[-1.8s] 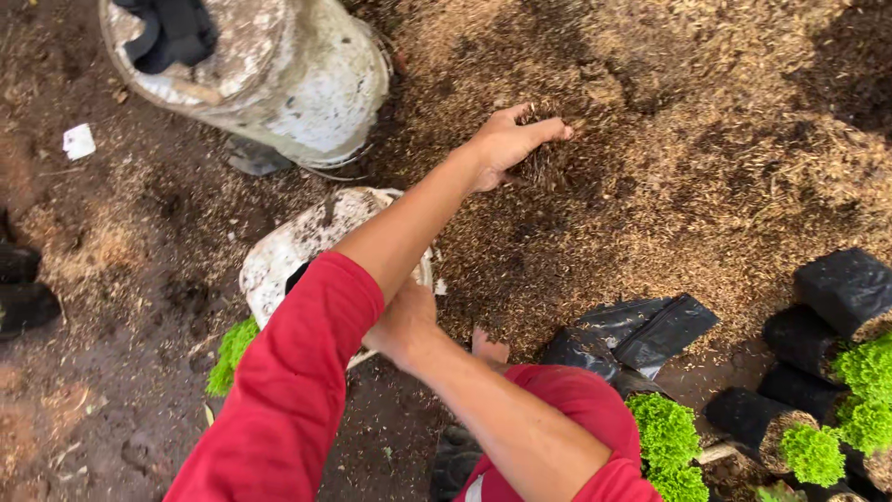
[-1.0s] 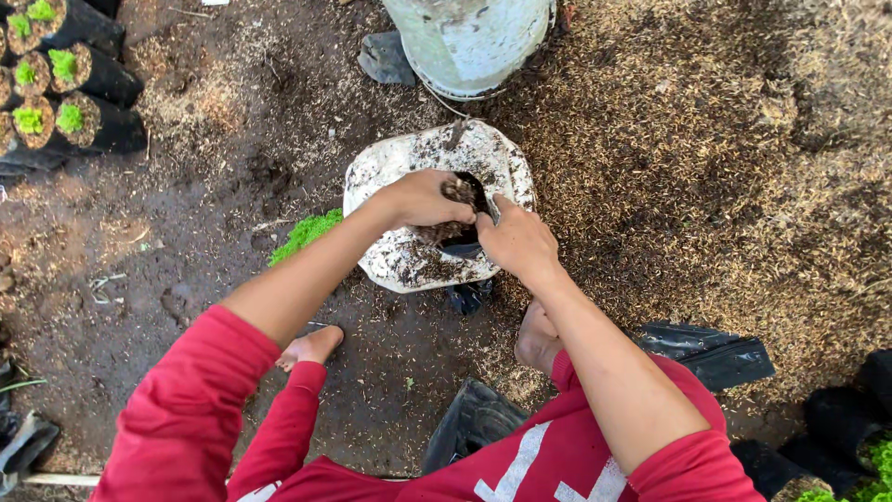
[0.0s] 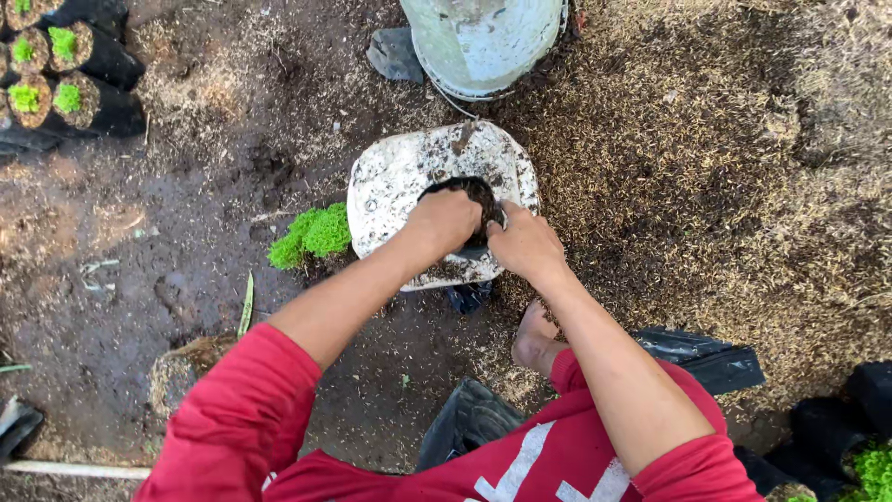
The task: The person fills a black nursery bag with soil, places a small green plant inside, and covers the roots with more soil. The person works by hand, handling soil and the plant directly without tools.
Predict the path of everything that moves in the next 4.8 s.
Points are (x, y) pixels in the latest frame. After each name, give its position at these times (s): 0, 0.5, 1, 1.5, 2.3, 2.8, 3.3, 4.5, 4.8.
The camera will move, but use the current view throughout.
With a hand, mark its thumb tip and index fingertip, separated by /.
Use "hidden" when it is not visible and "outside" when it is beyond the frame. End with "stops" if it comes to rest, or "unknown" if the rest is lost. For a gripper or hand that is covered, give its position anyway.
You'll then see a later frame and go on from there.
left hand: (467, 222)/(461, 227) (472, 213)/(468, 213) (471, 207)/(469, 209) (461, 205)/(460, 207) (455, 222)/(456, 218) (450, 192)/(419, 158) (438, 221)/(442, 208) (463, 213)/(460, 218) (471, 227)/(468, 233)
right hand: (494, 225)/(505, 200) (492, 217)/(506, 197) (497, 201)/(500, 214) (496, 200)/(501, 207) (498, 198)/(504, 183) (478, 225)/(504, 205) (484, 222)/(508, 213) (498, 232)/(520, 189) (490, 227)/(506, 194)

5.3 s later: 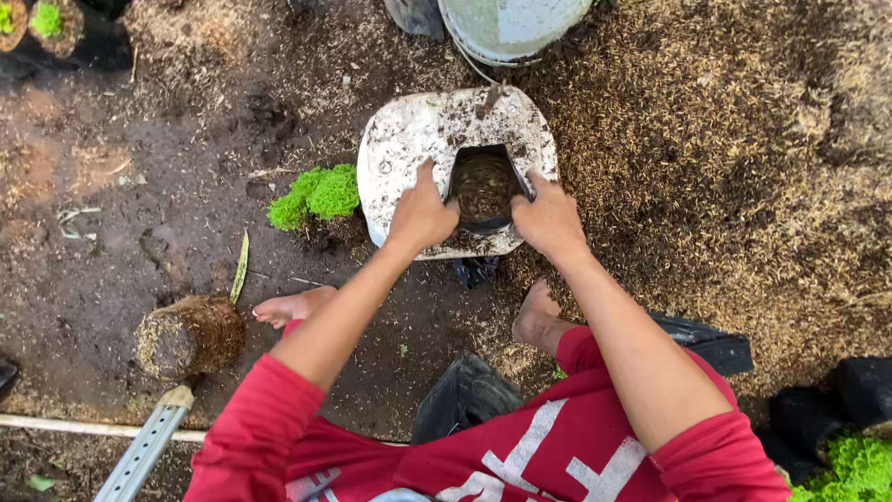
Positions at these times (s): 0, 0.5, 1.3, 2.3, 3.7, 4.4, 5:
upturned white bucket: (511, 27) (511, 27) (511, 27) (511, 27) outside outside outside
left hand: (462, 198)/(426, 150) (487, 206)/(481, 209) (493, 197)/(489, 194) (487, 192)/(484, 193) outside outside outside
right hand: (512, 194)/(532, 163) (508, 214)/(533, 165) (513, 204)/(535, 187) (523, 183)/(531, 165) outside outside outside

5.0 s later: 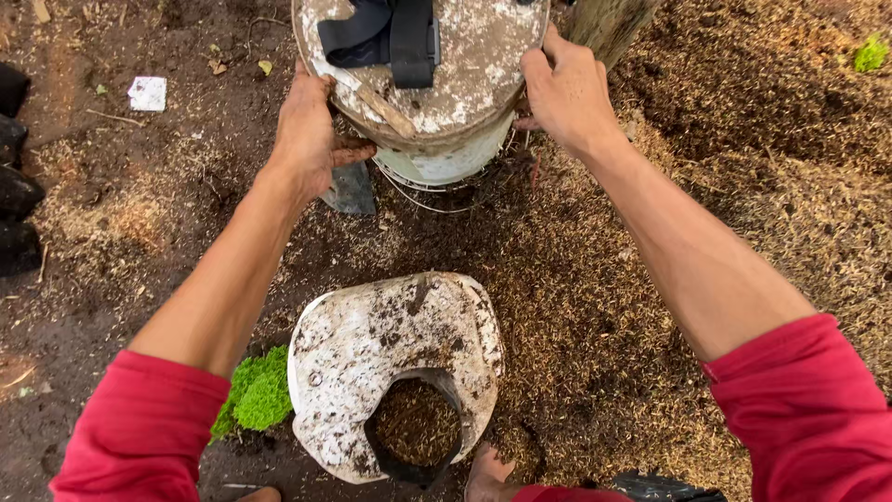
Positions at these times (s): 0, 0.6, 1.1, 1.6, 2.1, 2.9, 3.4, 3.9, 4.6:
black nursery bag: (415, 425) (415, 425) (415, 425) (415, 425) (415, 425) (421, 418) (406, 446) (417, 420) (400, 466)
upturned white bucket: (425, 77) (447, 39) (449, 36) (453, 185) stops
left hand: (318, 77)/(324, 60) outside outside outside (311, 340)/(297, 312) (376, 460)/(361, 464) (365, 498)/(350, 493) (414, 439)/(412, 439) (290, 437)/(238, 436)
right hand: (537, 53)/(524, 15) outside outside (533, 32)/(547, 29) (482, 359)/(498, 319) (449, 459)/(478, 454) (445, 457)/(463, 447) (445, 452)/(461, 439) (432, 432)/(452, 413)

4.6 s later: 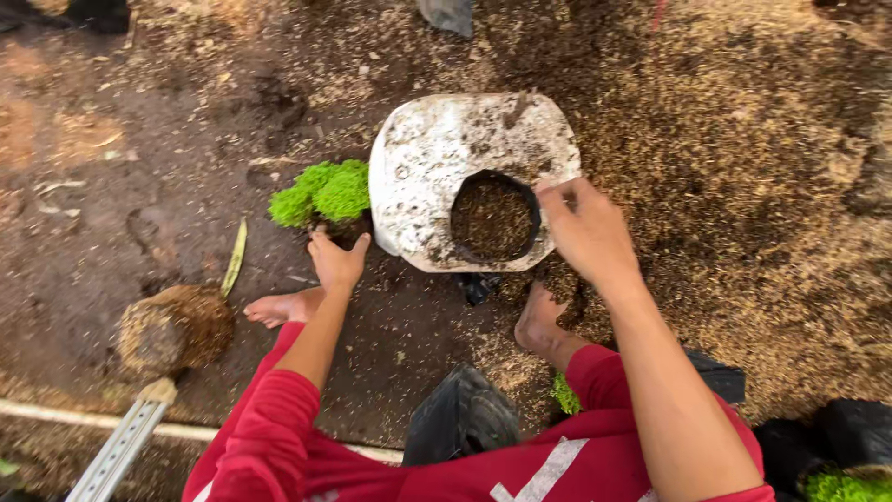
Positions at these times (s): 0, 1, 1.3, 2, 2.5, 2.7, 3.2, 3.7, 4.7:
small green plant: (341, 198) (365, 233) (442, 249) (597, 191) (681, 191) (687, 190) (676, 172) (681, 181) (691, 192)
left hand: (365, 226)/(318, 214) (399, 277)/(385, 258) (460, 315)/(434, 273) (596, 260)/(570, 215) (661, 228)/(659, 210) (665, 240)/(651, 211) (700, 228)/(667, 181) (681, 218)/(664, 182) (650, 212)/(646, 199)
right hand: (545, 186)/(553, 192) (456, 286)/(458, 252) (450, 304)/(456, 242) (604, 239)/(587, 202) (702, 232)/(690, 208) (714, 231)/(703, 206) (728, 215)/(724, 201) (698, 220)/(694, 196) (694, 226)/(681, 209)

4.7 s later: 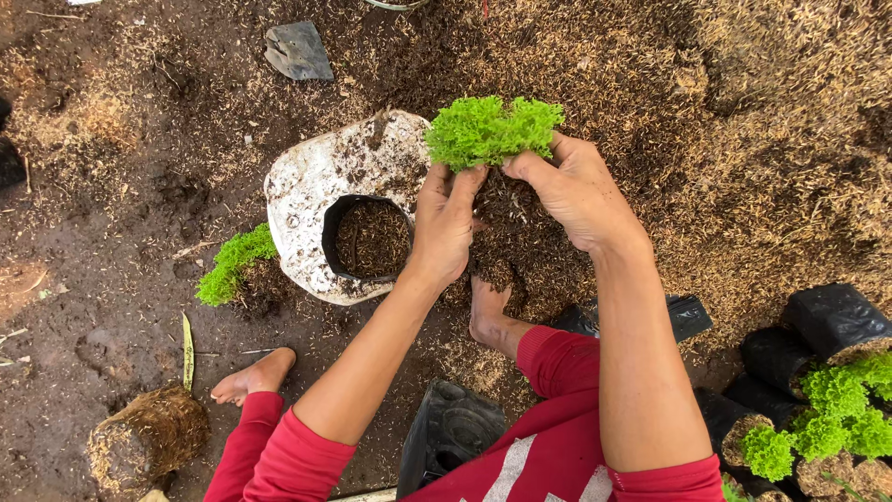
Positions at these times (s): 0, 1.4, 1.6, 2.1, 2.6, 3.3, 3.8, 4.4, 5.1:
small green plant: (519, 137) (519, 138) (525, 137) (532, 134) (550, 126) (549, 119) (537, 108) (480, 131) (442, 162)
green plant clump with roots: hidden hidden hidden hidden (449, 148) (383, 135) (149, 154) (244, 258) (251, 258)
left hand: (473, 168)/(477, 157) (472, 162)/(484, 166) (473, 160)/(488, 160) (483, 160)/(491, 152) (465, 162)/(487, 155) (398, 125)/(405, 123) (186, 156)/(187, 137) (263, 271)/(230, 272) (418, 204)/(411, 180)
right hand: (509, 167)/(499, 156) (519, 161)/(508, 154) (524, 150)/(517, 146) (507, 160)/(502, 148) (518, 137)/(511, 128) (518, 138)/(515, 129) (503, 125)/(508, 109) (450, 154)/(455, 141) (426, 191)/(415, 183)

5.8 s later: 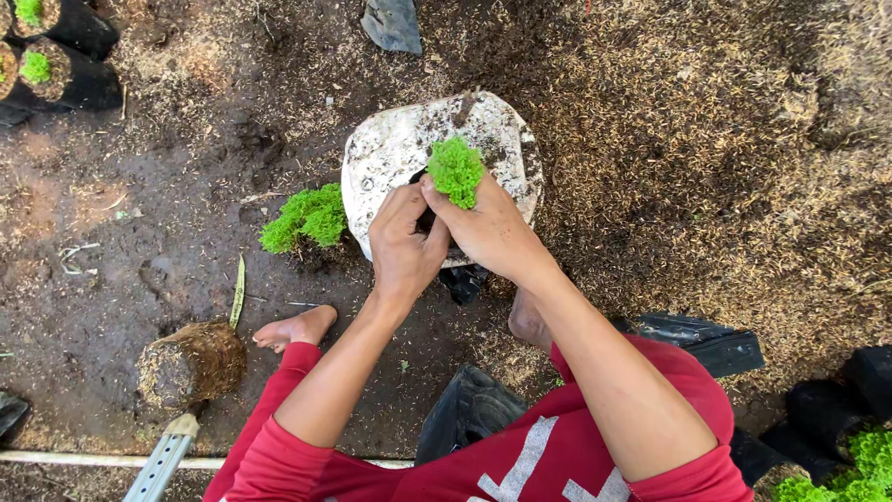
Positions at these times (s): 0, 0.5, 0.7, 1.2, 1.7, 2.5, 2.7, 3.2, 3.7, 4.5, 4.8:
black nursery bag: (429, 212) (443, 220) (448, 220) (444, 216) (445, 208) (454, 199) (452, 200) (442, 226) (431, 209) (445, 203) (448, 207)
small green plant: (456, 173) (442, 190) (442, 190) (451, 182) (446, 209) (432, 225) (435, 219) (429, 230) (411, 224) (425, 217) (425, 220)
left hand: (441, 207)/(437, 190) (435, 212)/(436, 201) (437, 214)/(441, 201) (444, 210)/(444, 198) (432, 213)/(445, 184) (421, 203)/(439, 201) (420, 204)/(438, 202) (584, 144)/(599, 98) (637, 172)/(629, 121) (490, 92)/(504, 76) (468, 159)/(475, 124)
right hand: (426, 187)/(433, 173) (424, 220)/(432, 171) (434, 233)/(454, 190) (424, 189)/(457, 151) (442, 220)/(449, 191) (436, 239)/(436, 211) (439, 236)/(442, 212) (437, 236)/(450, 233) (439, 240)/(438, 239) (436, 235)/(439, 207) (438, 235)/(443, 214)

